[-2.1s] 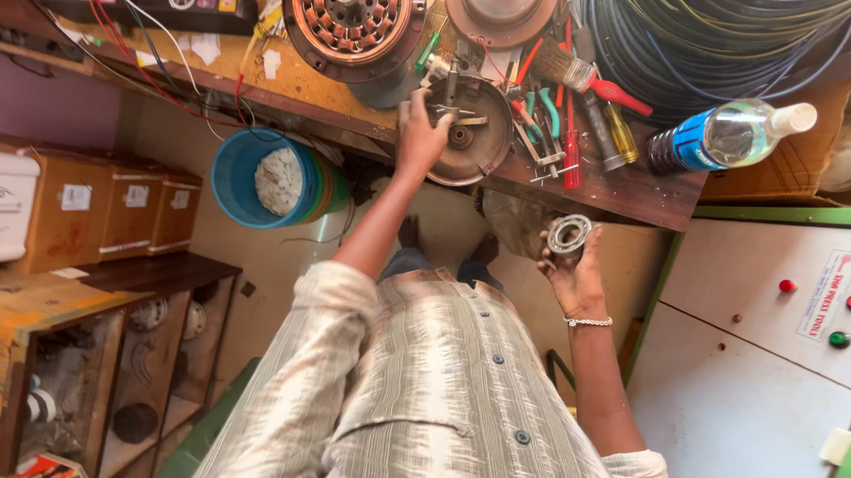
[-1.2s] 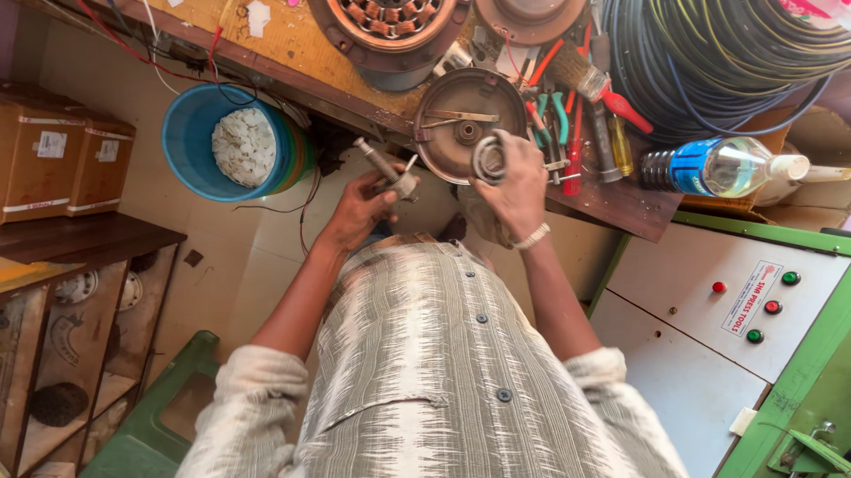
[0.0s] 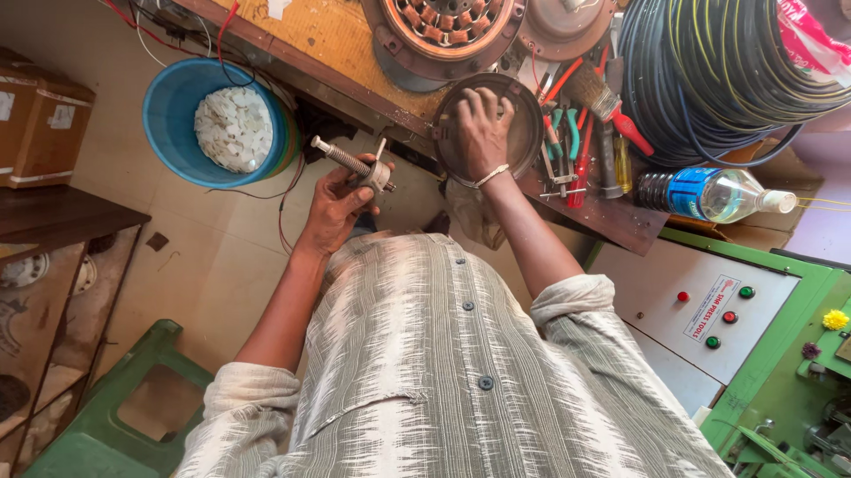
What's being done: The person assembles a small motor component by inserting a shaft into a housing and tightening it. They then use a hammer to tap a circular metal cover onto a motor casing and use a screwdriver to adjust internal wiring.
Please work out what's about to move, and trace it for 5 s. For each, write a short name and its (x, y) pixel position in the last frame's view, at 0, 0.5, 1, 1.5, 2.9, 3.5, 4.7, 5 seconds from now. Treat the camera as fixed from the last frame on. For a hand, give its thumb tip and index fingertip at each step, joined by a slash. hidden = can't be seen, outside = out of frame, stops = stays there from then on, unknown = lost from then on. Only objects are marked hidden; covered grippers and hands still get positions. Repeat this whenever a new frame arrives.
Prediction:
threaded metal shaft with collar and pins: (359, 166) (371, 158) (395, 168) (400, 164) (531, 143) (492, 135) stops
flat metal wrench tool: hidden (477, 100) (468, 107) hidden (600, 80) stops
left hand: (371, 192)/(374, 158) (382, 187)/(385, 152) (402, 195)/(409, 164) (407, 192)/(413, 161) (433, 115)/(456, 119) (437, 145)/(430, 120) (463, 149)/(442, 118) (464, 152)/(447, 127)
right hand: (466, 120)/(461, 105) (505, 114)/(513, 100) (510, 106)/(499, 90) (536, 90)/(534, 82) (549, 145)/(548, 138) (494, 137)/(510, 133) (496, 133)/(512, 131) (491, 130)/(510, 125)

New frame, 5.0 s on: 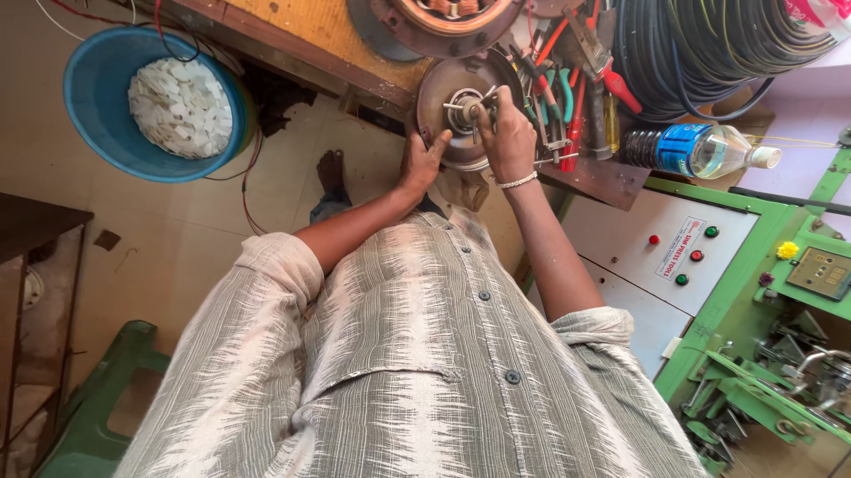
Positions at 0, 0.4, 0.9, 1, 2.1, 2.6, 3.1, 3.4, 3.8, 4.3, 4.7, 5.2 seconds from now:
threaded metal shaft with collar and pins: (475, 109) (484, 112) (495, 117) (494, 114) (487, 121) (478, 116) (484, 112) (491, 111) (484, 112) stops
flat metal wrench tool: (586, 41) (586, 41) (586, 41) (586, 41) (583, 61) (585, 72) (495, 106) (496, 96) (494, 96) (522, 130) (510, 126) (504, 121)
left hand: (449, 130)/(429, 106) (433, 118)/(423, 99) (490, 114)/(481, 115) (478, 117)/(473, 119) (484, 123)/(492, 103) (488, 126)/(485, 98) (493, 125)/(483, 103) (488, 120)/(490, 106) (489, 117)/(485, 105) (488, 122)/(492, 88) (486, 124)/(496, 78) (484, 118)/(493, 97)
right hand: (478, 106)/(496, 99) (477, 118)/(500, 97) (491, 128)/(507, 110) (493, 125)/(503, 112) (594, 88)/(606, 77) (592, 99)/(586, 107) (512, 133)/(515, 131) (515, 130)/(515, 126) (519, 130)/(518, 124) (553, 132)/(552, 142) (533, 117)/(542, 128) (509, 98)/(525, 107)

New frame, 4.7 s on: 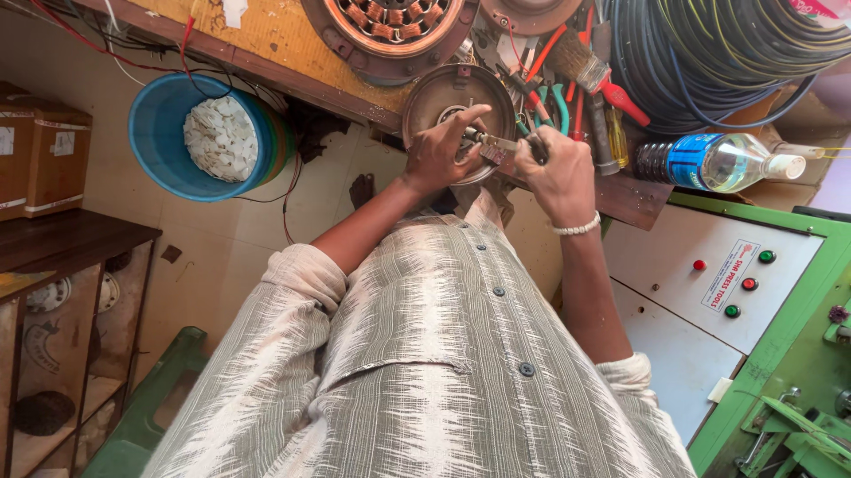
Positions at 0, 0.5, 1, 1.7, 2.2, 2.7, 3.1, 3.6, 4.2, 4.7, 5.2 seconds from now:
flat metal wrench tool: (500, 149) (494, 145) (482, 143) (482, 137) (521, 154) hidden hidden hidden hidden hidden hidden
left hand: (478, 146)/(482, 102) (478, 141)/(485, 120) (471, 137)/(479, 115) (475, 140)/(480, 118) (460, 143)/(475, 126) (457, 136)/(477, 120) (460, 134)/(474, 118) (454, 138)/(472, 119) (460, 144)/(458, 121) (470, 133)/(448, 132) (455, 137)/(445, 129)
right hand: (521, 141)/(532, 152) (497, 121)/(515, 130) (483, 129)/(486, 117) (478, 134)/(488, 124) (527, 153)/(525, 135) (478, 143)/(484, 133) (478, 137)/(478, 128) (471, 135)/(471, 126) (471, 136)/(465, 105) (455, 147)/(470, 102) (460, 143)/(463, 121)

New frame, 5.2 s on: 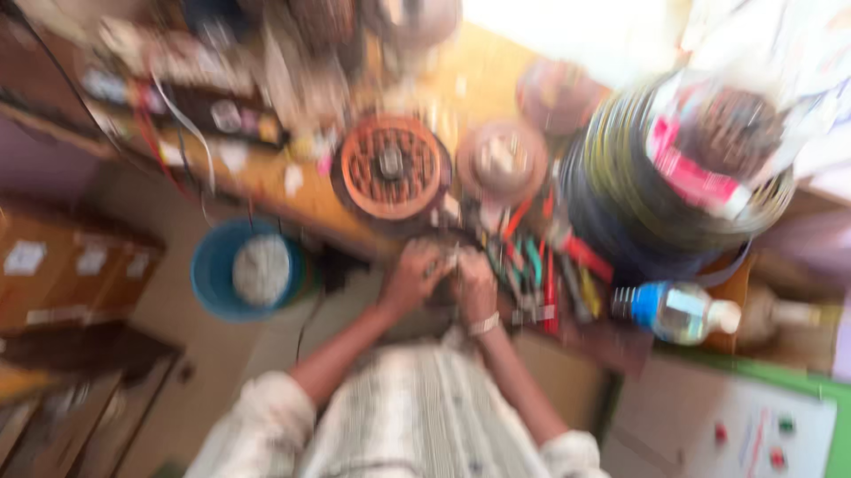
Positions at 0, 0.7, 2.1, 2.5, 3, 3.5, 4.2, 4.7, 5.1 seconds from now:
threaded metal shaft with collar and pins: (453, 259) (453, 261) (459, 265) (454, 250) (461, 238) (449, 219) stops
round brown metal housing cover: (445, 272) (456, 270) (457, 274) (450, 258) (453, 245) (442, 225) (442, 231) stops
left hand: (449, 267)/(441, 260) (438, 254)/(437, 215) (437, 262)/(443, 231) (425, 248)/(432, 213) (442, 252)/(440, 213) (454, 261)/(421, 202) (412, 226)/(411, 192) (427, 250)/(400, 201) (437, 248)/(432, 205)
right hand: (456, 272)/(457, 255) (453, 258)/(453, 245) (459, 269)/(463, 256) (452, 248)/(461, 238) (456, 238)/(468, 226) (451, 226)/(456, 212) (442, 230)/(450, 219) stops

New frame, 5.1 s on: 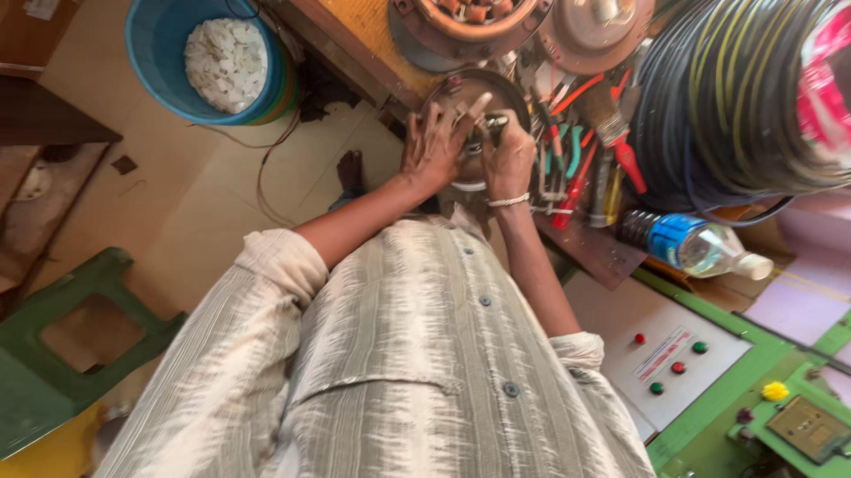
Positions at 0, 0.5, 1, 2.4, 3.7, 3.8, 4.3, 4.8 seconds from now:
threaded metal shaft with collar and pins: (489, 123) (484, 126) (481, 127) (474, 126) stops
left hand: (463, 146)/(484, 90) (456, 111)/(460, 64) (449, 155)/(462, 81) (458, 153)/(483, 83) (452, 116)/(461, 73) (451, 114)/(457, 77) (467, 97)/(460, 49) (460, 155)/(459, 83)
right hand: (483, 123)/(496, 115) (479, 125)/(493, 118) (474, 125)/(490, 122) (473, 135)/(478, 122) (471, 136)/(470, 122) (471, 135)/(469, 121) stops

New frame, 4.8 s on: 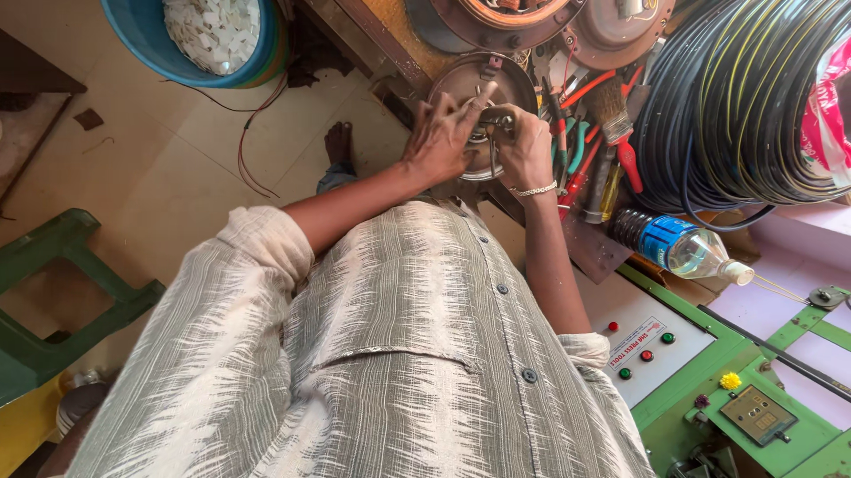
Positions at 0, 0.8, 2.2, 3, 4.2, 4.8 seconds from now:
threaded metal shaft with collar and pins: (493, 121) (492, 120) (485, 124) (497, 120) (507, 110) (502, 107)
left hand: (479, 149)/(491, 75) (457, 108)/(504, 70) (472, 120)/(492, 66) (465, 124)/(483, 56) (446, 122)/(501, 74) (469, 130)/(494, 72)
right hand: (492, 125)/(490, 111) (488, 125)/(484, 114) (483, 132)/(489, 107) (490, 124)/(490, 110) (497, 101)/(494, 108) (492, 111)/(500, 114)

